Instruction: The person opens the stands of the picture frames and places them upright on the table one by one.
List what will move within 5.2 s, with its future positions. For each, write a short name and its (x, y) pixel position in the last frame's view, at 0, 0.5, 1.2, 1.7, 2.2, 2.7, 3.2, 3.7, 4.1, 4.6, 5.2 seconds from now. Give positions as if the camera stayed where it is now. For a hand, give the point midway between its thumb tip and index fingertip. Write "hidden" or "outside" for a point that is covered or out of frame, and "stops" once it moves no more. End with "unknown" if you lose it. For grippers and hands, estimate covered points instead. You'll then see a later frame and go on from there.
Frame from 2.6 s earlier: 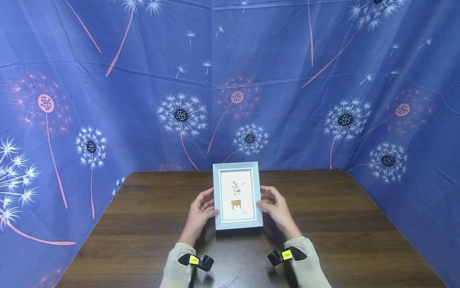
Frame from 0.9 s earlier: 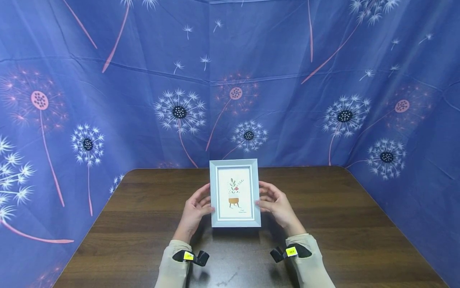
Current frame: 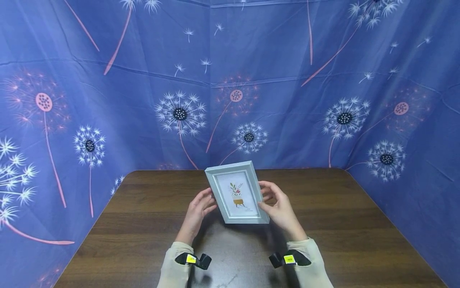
light blue picture frame: (236, 194) (236, 193) (235, 191) (238, 190) (243, 188) (248, 189) (252, 189) (248, 188) (243, 186) (239, 184) (238, 185)
left hand: (215, 194) (214, 194) (215, 194) (219, 194) (224, 194) (227, 195) (230, 198) (226, 199) (226, 198) (225, 199) (220, 200)

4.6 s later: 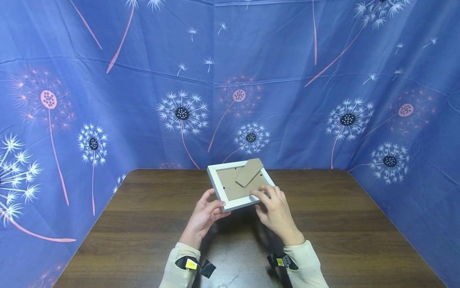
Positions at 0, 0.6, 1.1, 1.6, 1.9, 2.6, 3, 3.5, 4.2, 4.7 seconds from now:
light blue picture frame: (241, 184) (240, 186) (241, 186) (242, 188) (242, 192) (243, 202) (243, 204) (241, 203) (237, 203) (236, 200)
left hand: (227, 198) (222, 200) (219, 200) (215, 202) (213, 204) (212, 212) (213, 213) (210, 210) (204, 206) (202, 200)
right hand: (259, 202) (262, 196) (276, 189) (280, 187) (282, 186) (283, 186) (282, 188) (280, 189) stops

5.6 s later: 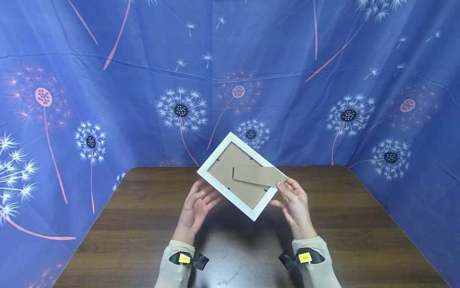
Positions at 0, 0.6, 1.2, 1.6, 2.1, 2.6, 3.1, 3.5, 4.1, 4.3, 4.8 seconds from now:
light blue picture frame: (241, 175) (239, 169) (237, 168) (234, 167) (233, 169) (234, 171) (234, 172) (235, 175) (237, 177) stops
left hand: (208, 187) (216, 186) (223, 192) (221, 191) (219, 191) (219, 193) (220, 194) (218, 196) stops
right hand: (285, 182) (278, 184) (271, 189) (267, 192) (265, 192) (264, 193) (260, 193) (258, 193) (257, 195) stops

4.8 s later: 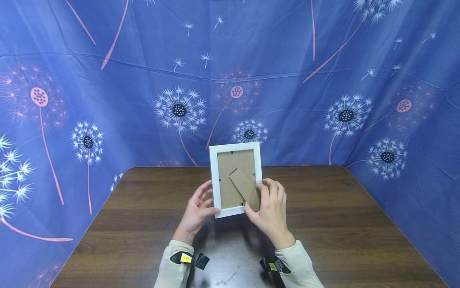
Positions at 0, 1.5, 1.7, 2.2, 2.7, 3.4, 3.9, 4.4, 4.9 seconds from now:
right hand: (256, 197) (258, 201) (260, 201) (262, 202) (264, 202) (263, 203) (258, 199) (254, 197) (251, 204)

